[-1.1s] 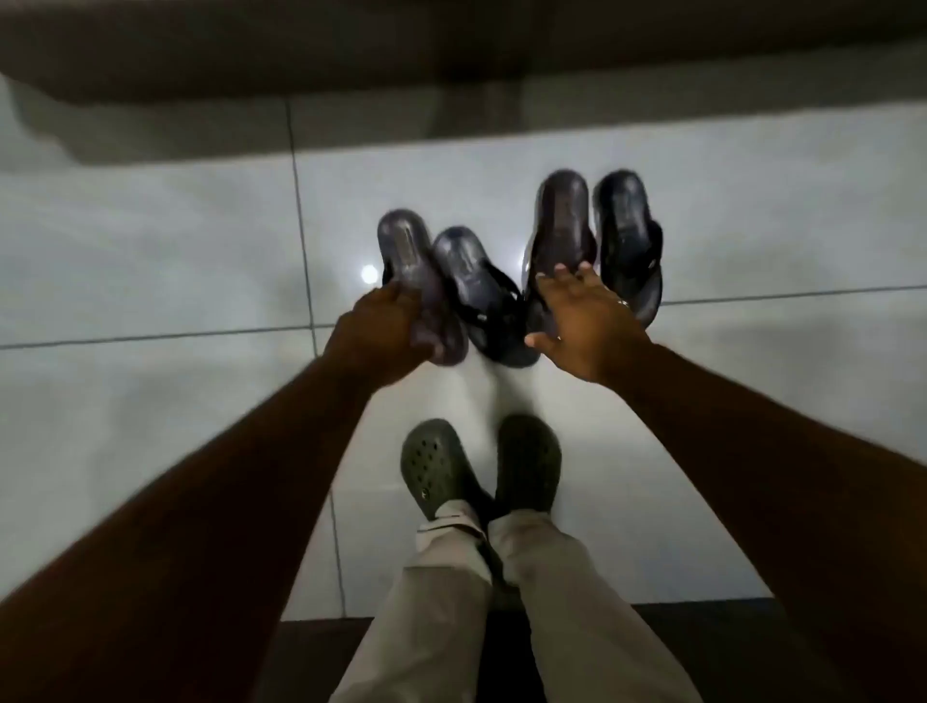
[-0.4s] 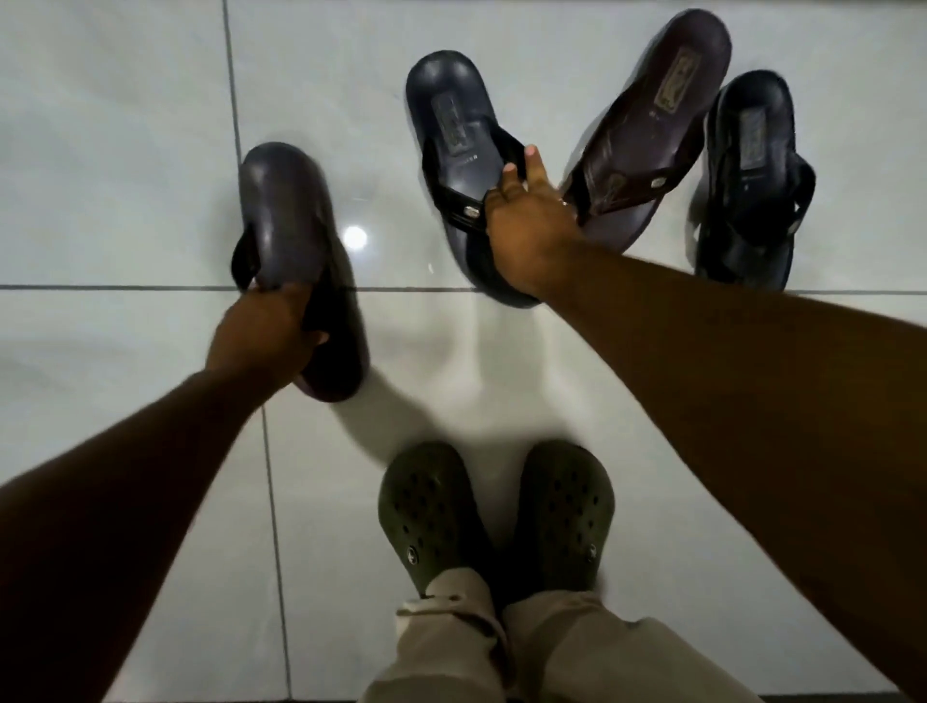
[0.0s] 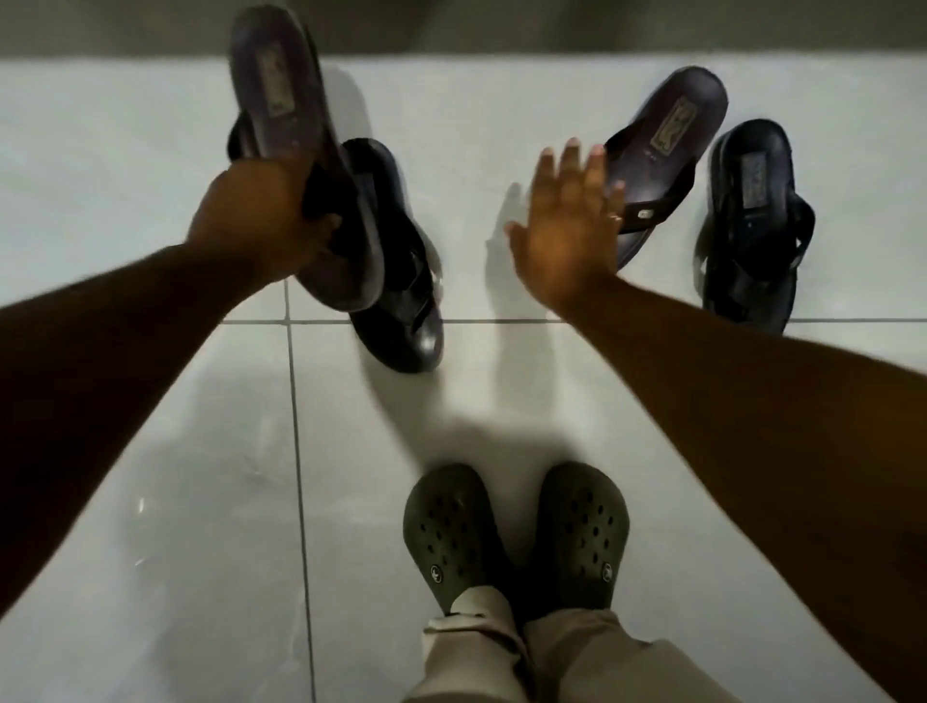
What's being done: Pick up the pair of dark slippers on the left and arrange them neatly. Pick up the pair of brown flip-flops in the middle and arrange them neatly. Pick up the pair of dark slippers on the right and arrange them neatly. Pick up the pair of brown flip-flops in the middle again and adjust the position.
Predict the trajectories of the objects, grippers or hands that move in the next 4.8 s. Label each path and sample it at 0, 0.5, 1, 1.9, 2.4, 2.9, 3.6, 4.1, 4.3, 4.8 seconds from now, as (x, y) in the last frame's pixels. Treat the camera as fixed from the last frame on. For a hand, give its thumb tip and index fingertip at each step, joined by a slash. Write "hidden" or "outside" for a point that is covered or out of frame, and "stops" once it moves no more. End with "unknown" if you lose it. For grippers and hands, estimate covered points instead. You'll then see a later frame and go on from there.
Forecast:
brown flip-flop: (301, 159) (521, 203) (527, 223) (714, 225) (714, 225) (714, 225) (714, 225) (714, 225) (714, 225) (719, 217)
black slipper: (394, 261) (394, 261) (394, 261) (394, 261) (388, 257) (402, 240) (141, 238) (91, 240) (89, 234) hidden
brown flip-flop: (655, 167) (650, 215) (612, 218) (811, 196) (811, 196) (811, 196) (811, 196) (811, 196) (811, 196) (818, 185)
black slipper: (755, 232) (755, 232) (755, 232) outside (498, 241) (495, 235) (248, 227) (198, 222) (198, 222) hidden
left hand: (349, 218)/(335, 169) (531, 258)/(529, 221) (553, 284)/(545, 242) (706, 251)/(688, 179) (379, 321)/(368, 238) (425, 306)/(415, 226) (167, 287)/(174, 237) (158, 295)/(121, 211) (359, 299)/(332, 201) (697, 267)/(709, 208)
right hand: (525, 221)/(570, 152) (649, 268)/(643, 252) (633, 262)/(639, 208) (909, 246)/outside (479, 291)/(493, 265) (513, 317)/(513, 239) (234, 290)/(227, 240) (260, 293)/(262, 208) (536, 260)/(573, 184) (761, 250)/(788, 204)

